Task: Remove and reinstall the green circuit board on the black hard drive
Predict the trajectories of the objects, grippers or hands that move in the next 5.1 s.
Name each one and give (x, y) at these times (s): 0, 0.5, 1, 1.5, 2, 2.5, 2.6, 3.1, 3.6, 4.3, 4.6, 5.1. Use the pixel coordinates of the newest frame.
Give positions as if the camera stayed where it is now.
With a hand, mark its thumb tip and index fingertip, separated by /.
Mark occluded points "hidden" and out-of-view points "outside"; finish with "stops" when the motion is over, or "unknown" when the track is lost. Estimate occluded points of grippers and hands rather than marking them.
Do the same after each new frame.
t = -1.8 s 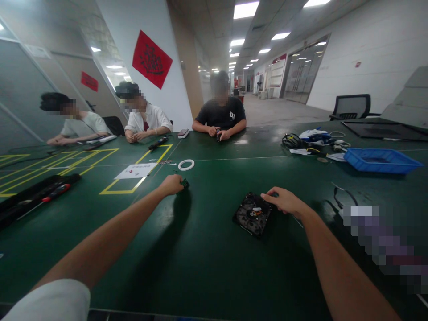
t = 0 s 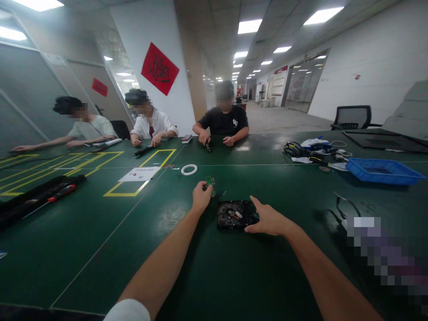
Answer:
green circuit board: (210, 185) (207, 196) (213, 194) (234, 208) (253, 211) (249, 213) stops
screwdriver with dark green handle: (259, 218) (263, 216) (266, 213) (260, 220) (275, 215) (271, 217) (272, 218) (271, 216) (271, 219) hidden hidden hidden
left hand: (211, 185)/(210, 184) (206, 193)/(206, 194) (212, 195)/(212, 196) (234, 210)/(231, 198) (244, 230)/(242, 207) (241, 227)/(244, 214) (241, 227)/(245, 216) (241, 227)/(244, 220) (242, 227)/(245, 222) (239, 219)/(239, 217) (221, 191)/(222, 190) (226, 191)/(227, 191)
right hand: (246, 231)/(252, 195) (245, 231)/(252, 196) (250, 213)/(252, 198) (240, 208)/(239, 205) (256, 204)/(258, 203) (253, 207)/(252, 197) (252, 208)/(252, 198) (251, 208)/(251, 198) (248, 207)/(249, 200) (246, 207)/(248, 199) (247, 202)/(253, 195) (249, 201)/(253, 197)

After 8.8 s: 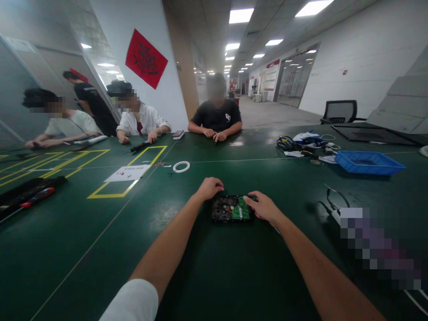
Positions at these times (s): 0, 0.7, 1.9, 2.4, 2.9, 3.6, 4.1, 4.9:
screwdriver with dark green handle: hidden hidden (260, 195) (261, 194) (254, 198) (249, 199) (261, 203) (251, 203)
left hand: (223, 188)/(224, 188) (223, 185)/(224, 187) (249, 184)/(249, 190) (249, 202)/(251, 199) (246, 226)/(254, 212) (244, 223)/(251, 212) stops
right hand: (245, 196)/(248, 194) (245, 196)/(248, 194) (251, 189)/(249, 189) (256, 190)/(255, 192) (250, 195)/(250, 196) (245, 196)/(244, 197) stops

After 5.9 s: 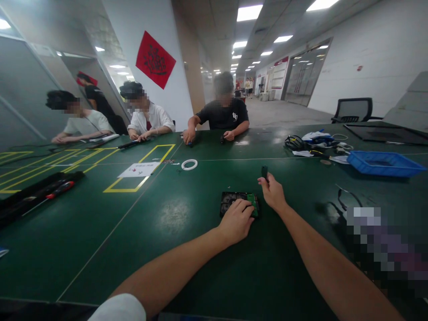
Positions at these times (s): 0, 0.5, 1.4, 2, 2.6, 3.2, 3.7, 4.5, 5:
right hand: (262, 178)/(263, 171) (261, 178)/(268, 167) (254, 183)/(265, 166) (256, 182)/(262, 167) (257, 181)/(264, 168) (255, 183)/(262, 170) (259, 181)/(265, 170) (255, 182)/(262, 171) (255, 181)/(260, 169)

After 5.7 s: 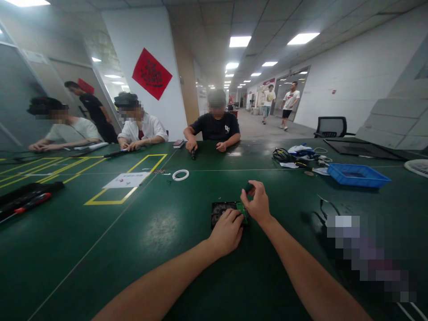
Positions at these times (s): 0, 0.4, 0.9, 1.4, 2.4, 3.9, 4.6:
screwdriver with dark green handle: (246, 193) (246, 192) (246, 192) (247, 192) (245, 193) (245, 191) (266, 193)
right hand: (244, 191)/(249, 181) (243, 191)/(249, 180) (243, 191)/(250, 180) (245, 192)/(251, 180) (243, 192)/(250, 180) (243, 192)/(249, 179) (260, 188)/(267, 177)

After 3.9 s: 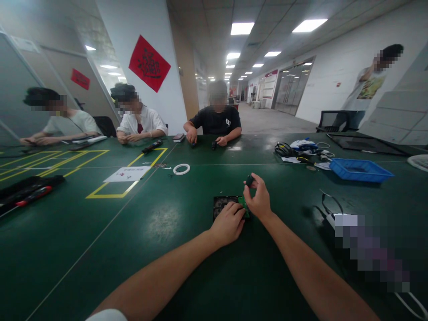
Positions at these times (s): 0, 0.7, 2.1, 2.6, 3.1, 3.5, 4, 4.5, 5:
screwdriver with dark green handle: (248, 185) (269, 187) (272, 209) stops
left hand: (244, 220)/(249, 211) (245, 215)/(249, 208) (219, 193)/(219, 187) (220, 190)/(221, 192) (215, 189)/(215, 191) (216, 189)/(219, 189) (221, 190)/(221, 192) (211, 187)/(212, 186) (213, 190)/(215, 188)
right hand: (246, 186)/(252, 173) (263, 182)/(270, 171) (253, 199)/(259, 198) (254, 199)/(259, 198) (254, 198)/(259, 198) stops

